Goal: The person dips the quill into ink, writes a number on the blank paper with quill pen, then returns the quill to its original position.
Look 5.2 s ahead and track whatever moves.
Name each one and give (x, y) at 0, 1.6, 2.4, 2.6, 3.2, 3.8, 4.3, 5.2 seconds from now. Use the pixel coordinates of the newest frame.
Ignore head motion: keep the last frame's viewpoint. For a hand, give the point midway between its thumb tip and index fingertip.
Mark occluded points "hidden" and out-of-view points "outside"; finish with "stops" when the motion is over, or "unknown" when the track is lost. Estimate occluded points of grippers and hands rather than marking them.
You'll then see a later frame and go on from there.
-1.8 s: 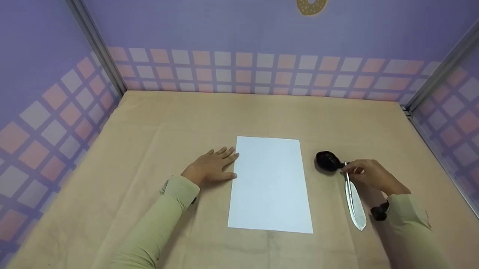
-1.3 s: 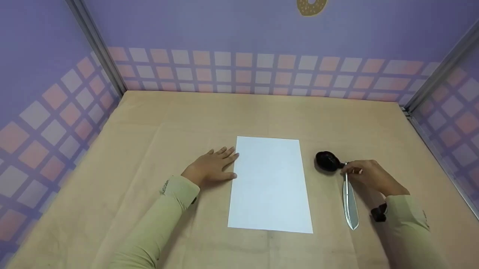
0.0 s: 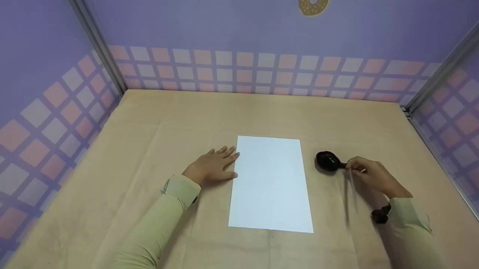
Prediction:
white feather quill pen: (352, 188) (367, 178) (370, 169) (367, 174) (374, 177) (379, 172) (379, 167) (372, 160)
right hand: (345, 167) (349, 161) (347, 162) (346, 164) (346, 165) (344, 163) (344, 163) (337, 161)

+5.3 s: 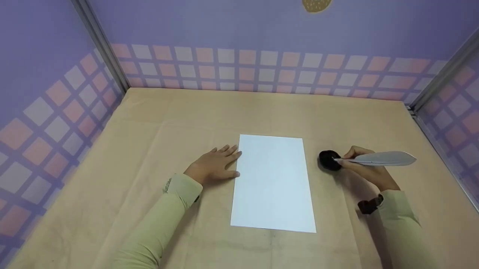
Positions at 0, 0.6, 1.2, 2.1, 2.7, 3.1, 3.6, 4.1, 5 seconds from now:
white feather quill pen: (375, 159) (370, 156) (364, 154) (358, 154) (360, 154) (361, 154) (362, 153) (362, 153) (359, 150)
right hand: (339, 160) (336, 159) (332, 159) (330, 160) (332, 160) (332, 159) (331, 158) (331, 156) (324, 150)

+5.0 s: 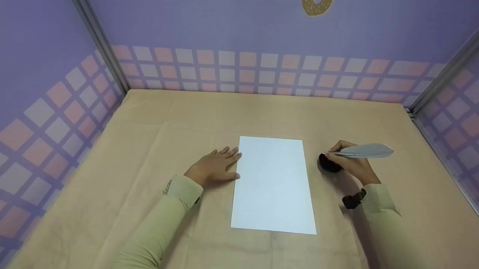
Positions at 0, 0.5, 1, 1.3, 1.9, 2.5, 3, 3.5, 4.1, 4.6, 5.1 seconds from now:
white feather quill pen: (358, 152) (351, 150) (344, 148) (337, 147) (327, 145) (321, 145) (318, 144) stops
right hand: (324, 152) (318, 150) (312, 147) (305, 146) (296, 144) (292, 143) (290, 143) stops

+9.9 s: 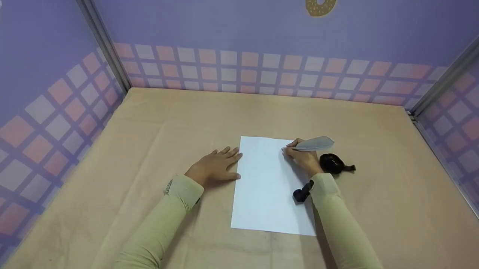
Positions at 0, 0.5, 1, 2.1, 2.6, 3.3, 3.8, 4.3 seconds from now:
white feather quill pen: (308, 145) (306, 145) (303, 144) (297, 146) (293, 146) (290, 148) stops
right hand: (283, 147) (282, 146) (278, 147) (272, 148) (268, 149) (265, 152) (263, 153) (261, 154)

